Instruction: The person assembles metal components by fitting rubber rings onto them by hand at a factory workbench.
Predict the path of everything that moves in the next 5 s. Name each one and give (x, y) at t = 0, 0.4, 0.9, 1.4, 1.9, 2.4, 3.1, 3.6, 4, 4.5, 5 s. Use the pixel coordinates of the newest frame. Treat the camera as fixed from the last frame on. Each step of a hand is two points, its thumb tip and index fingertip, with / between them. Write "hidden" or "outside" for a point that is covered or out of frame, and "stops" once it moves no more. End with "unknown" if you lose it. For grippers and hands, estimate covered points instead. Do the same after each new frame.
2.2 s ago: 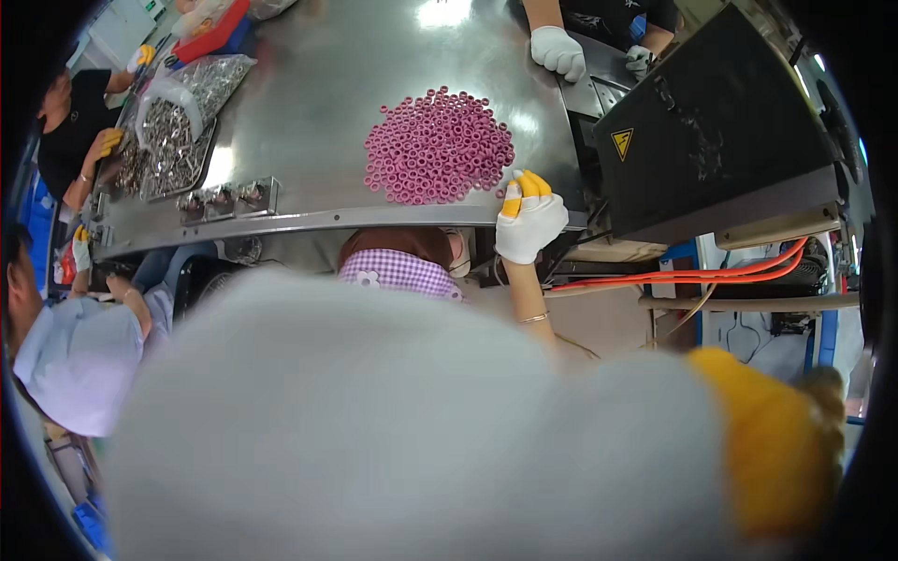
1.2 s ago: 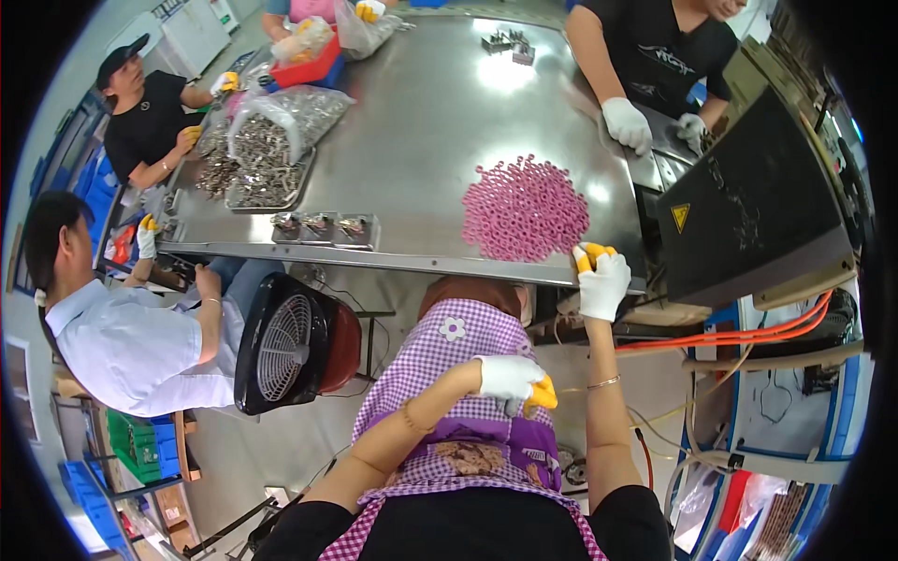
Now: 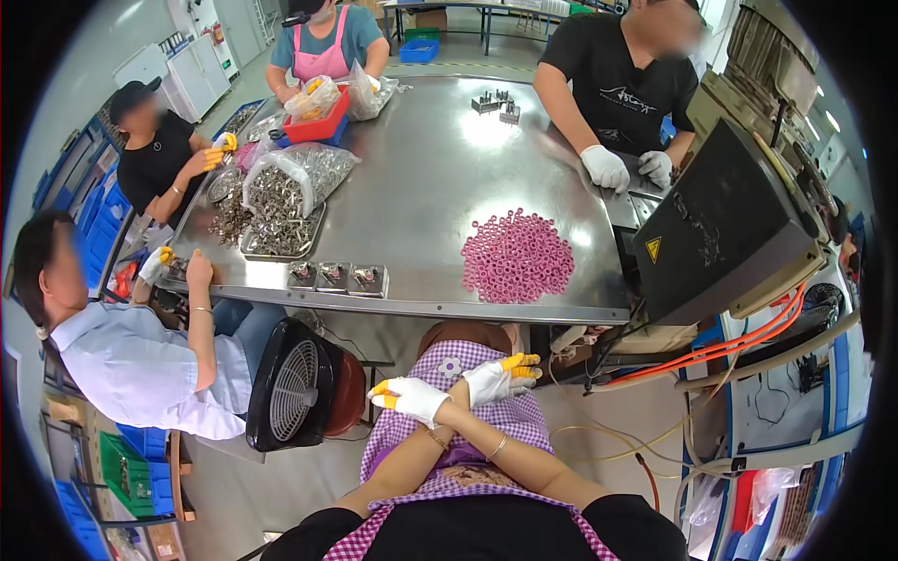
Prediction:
left hand: (517, 355)/(535, 358) (514, 355)/(533, 356) (516, 355)/(533, 356) (519, 357)/(535, 359) (529, 356)/(543, 358) (507, 342)/(522, 341) (477, 371)/(488, 366) (458, 402)/(458, 392) (471, 375)/(479, 367) (522, 361)/(537, 359) (515, 373)/(528, 374)
right hand: (378, 402)/(375, 398) (376, 402)/(374, 396) (376, 405)/(375, 397) (379, 420)/(385, 410) (383, 417)/(385, 408) (387, 414)/(389, 407) (399, 411)/(394, 402) unknown

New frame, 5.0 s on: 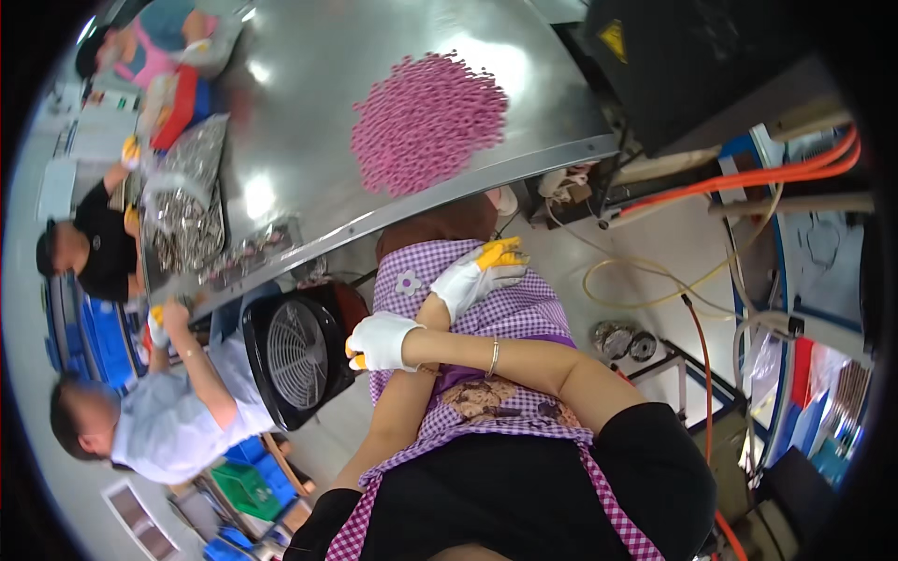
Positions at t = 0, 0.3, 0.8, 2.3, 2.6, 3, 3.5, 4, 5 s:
left hand: (495, 250)/(515, 242) (496, 247)/(517, 241) (490, 245)/(509, 234) (518, 236)/(534, 226) (514, 248)/(531, 235) (528, 227)/(546, 226) (373, 384)/(392, 350) (400, 339)/(413, 311) (470, 300)/(484, 283)
right hand: (356, 359)/(360, 349) (354, 345)/(359, 338) (361, 354)/(364, 344) (482, 474)/(445, 440) (492, 509)/(454, 476) (492, 506)/(448, 478) (339, 362)/(334, 349) (391, 333)/(386, 318) (393, 374)/(395, 354)

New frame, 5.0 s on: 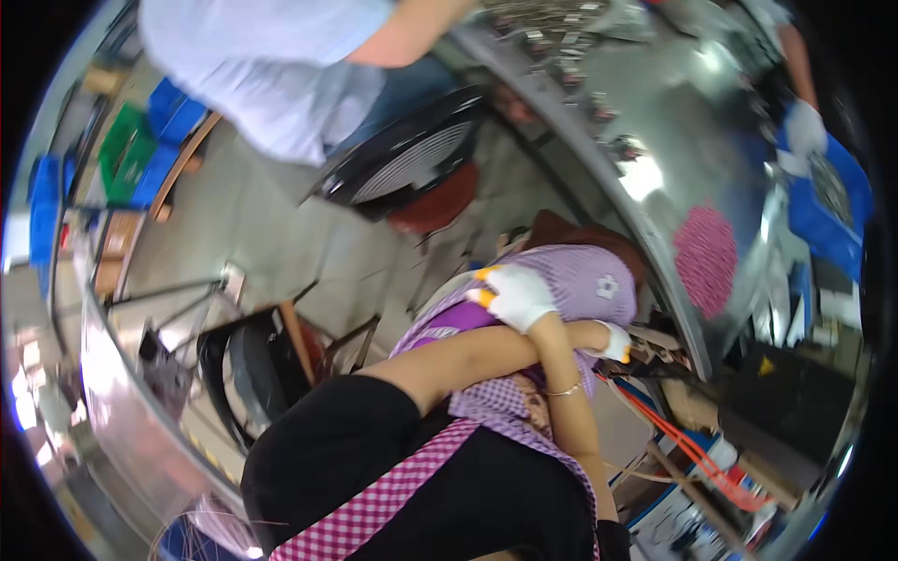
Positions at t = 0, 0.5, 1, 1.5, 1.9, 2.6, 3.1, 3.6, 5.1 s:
pile of pink rubber rings: (704, 259) (704, 259) (704, 259) (704, 259) (704, 259) (704, 259) (704, 259) (704, 259) (728, 223)
left hand: (602, 341)/(612, 342) (643, 348)/(648, 352) (668, 78)/(639, 57) (636, 73)/(612, 86) (622, 69)/(600, 75) (621, 66)/(597, 70) (619, 58)/(588, 58) (624, 50)/(597, 52) (687, 220)/(702, 197)
right hand: (474, 293)/(482, 279) (473, 277)/(480, 252) (712, 172)/(720, 174) (675, 138)/(688, 155) (664, 134)/(699, 163) (663, 128)/(699, 160) (665, 126)/(698, 154) (660, 115)/(689, 133) (714, 192)/(726, 204)

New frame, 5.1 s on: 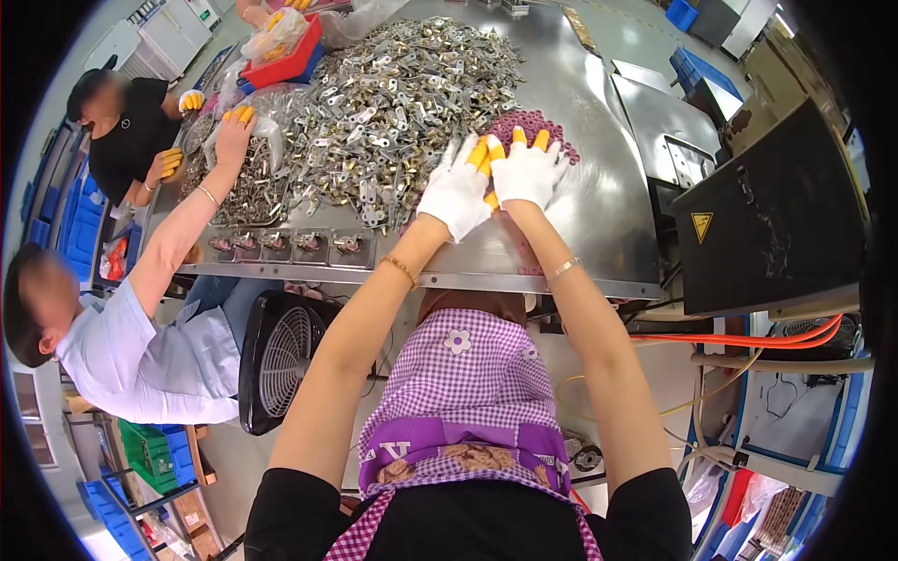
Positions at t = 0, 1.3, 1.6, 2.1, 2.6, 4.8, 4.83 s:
pile of pink rubber rings: (530, 147) (497, 158) (483, 166) (495, 162) stops
square metal assembly jig: (351, 248) (351, 248) (351, 248) (351, 248) (351, 248) (410, 239) (419, 238)
square metal assembly jig: (310, 245) (310, 245) (310, 245) (310, 245) (310, 245) (364, 236) (374, 235)
square metal assembly jig: (276, 245) hidden hidden hidden hidden (327, 235) (335, 233)
square metal assembly jig: (247, 245) (247, 245) (247, 245) (247, 245) (247, 245) (290, 237) (297, 234)
square metal assembly jig: (222, 247) (222, 247) (222, 247) (222, 247) (222, 247) (258, 239) (263, 238)
left hand: (495, 194)/(490, 157) (433, 166)/(419, 112) (374, 186)/(368, 149) (351, 195)/(348, 193) (345, 175)/(343, 175) (235, 232)/(239, 227) (241, 231)/(244, 226)
right hand: (491, 142)/(520, 130) (507, 256)/(509, 198) (458, 198)/(475, 143) (389, 222)/(371, 204) (382, 188)/(370, 176) (489, 219)/(504, 154) (486, 213)/(502, 149)

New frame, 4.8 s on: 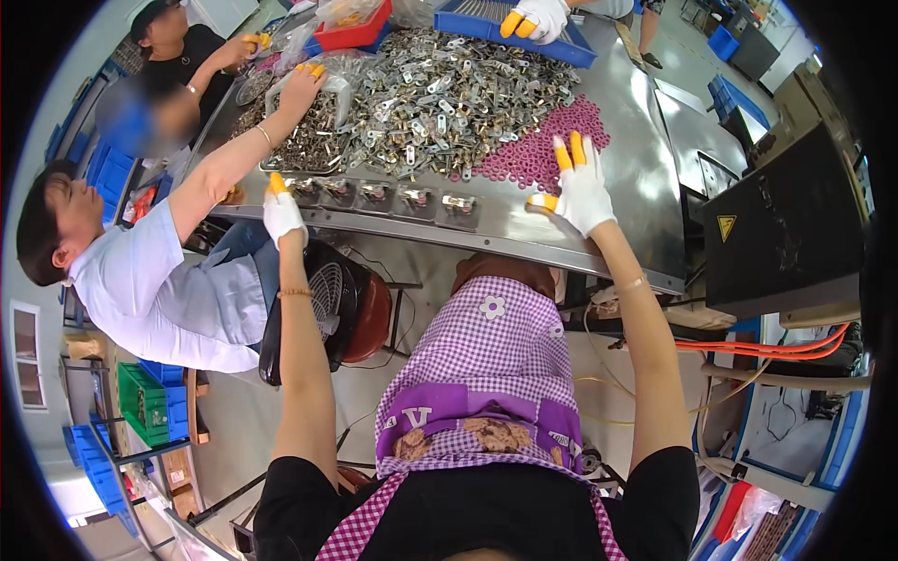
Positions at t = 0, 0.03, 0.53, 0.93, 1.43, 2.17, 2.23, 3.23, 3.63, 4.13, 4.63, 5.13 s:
square metal assembly jig: (457, 210) (467, 210) (549, 221) stops
square metal assembly jig: (414, 201) (425, 201) (506, 213) stops
square metal assembly jig: (375, 196) (384, 195) (463, 202) stops
square metal assembly jig: (338, 192) (346, 191) (420, 197) stops
square metal assembly jig: (306, 189) (312, 189) (380, 193) stops
small flat metal bracket: hidden hidden hidden hidden hidden hidden hidden hidden hidden hidden (403, 136) (517, 179)
left hand: (286, 178)/(287, 176) (292, 177)/(293, 175) (348, 195)/(340, 184) (526, 322)/(534, 314) (508, 256)/(554, 265) (513, 260)/(553, 271) (513, 260)/(553, 269) (529, 276)/(553, 280) (486, 234)/(498, 217) (395, 167)/(397, 162) (403, 151)/(411, 144) (511, 189)/(516, 177)
right hand: (537, 201)/(558, 143) (535, 195)/(557, 139) (583, 158)/(597, 134) (623, 223)/(621, 213) (680, 235)/(660, 214) (693, 247)/(684, 227) (693, 247)/(684, 227) (590, 209)/(589, 191) (587, 209)/(589, 197) (588, 211)/(590, 200) (592, 208)/(593, 203) (565, 222)/(564, 213)

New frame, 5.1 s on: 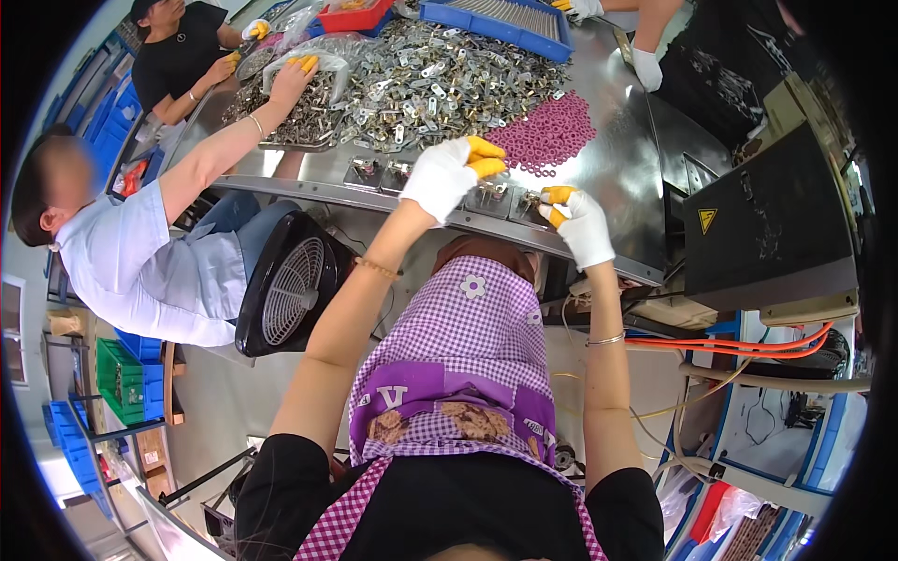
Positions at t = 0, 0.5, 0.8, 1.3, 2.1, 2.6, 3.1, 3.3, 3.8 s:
square metal assembly jig: (532, 205) (541, 210) (542, 217) (602, 193) (629, 167) stops
square metal assembly jig: (490, 196) (490, 195) (491, 193) (491, 192) (555, 210) stops
square metal assembly jig: (444, 184) (444, 184) (444, 184) (449, 185) (515, 199) stops
square metal assembly jig: (397, 177) (397, 177) (397, 177) (406, 176) (472, 189) stops
square metal assembly jig: (363, 171) (363, 171) (363, 171) (365, 170) (428, 182) stops
small flat metal bracket: (502, 160) (535, 183) (540, 195) (602, 183) (631, 157) stops
left hand: (495, 169)/(501, 159) (531, 188)/(521, 181) (528, 196)/(525, 183) (335, 149)/(313, 141) (393, 160)/(389, 153) (386, 149)/(378, 148) (506, 278)/(513, 264) (533, 291)/(548, 286) (530, 295)/(541, 290)
right hand: (547, 208)/(547, 199) (539, 209)/(540, 195) (539, 225)/(542, 200) (601, 209)/(612, 187) (623, 173)/(638, 163) stops

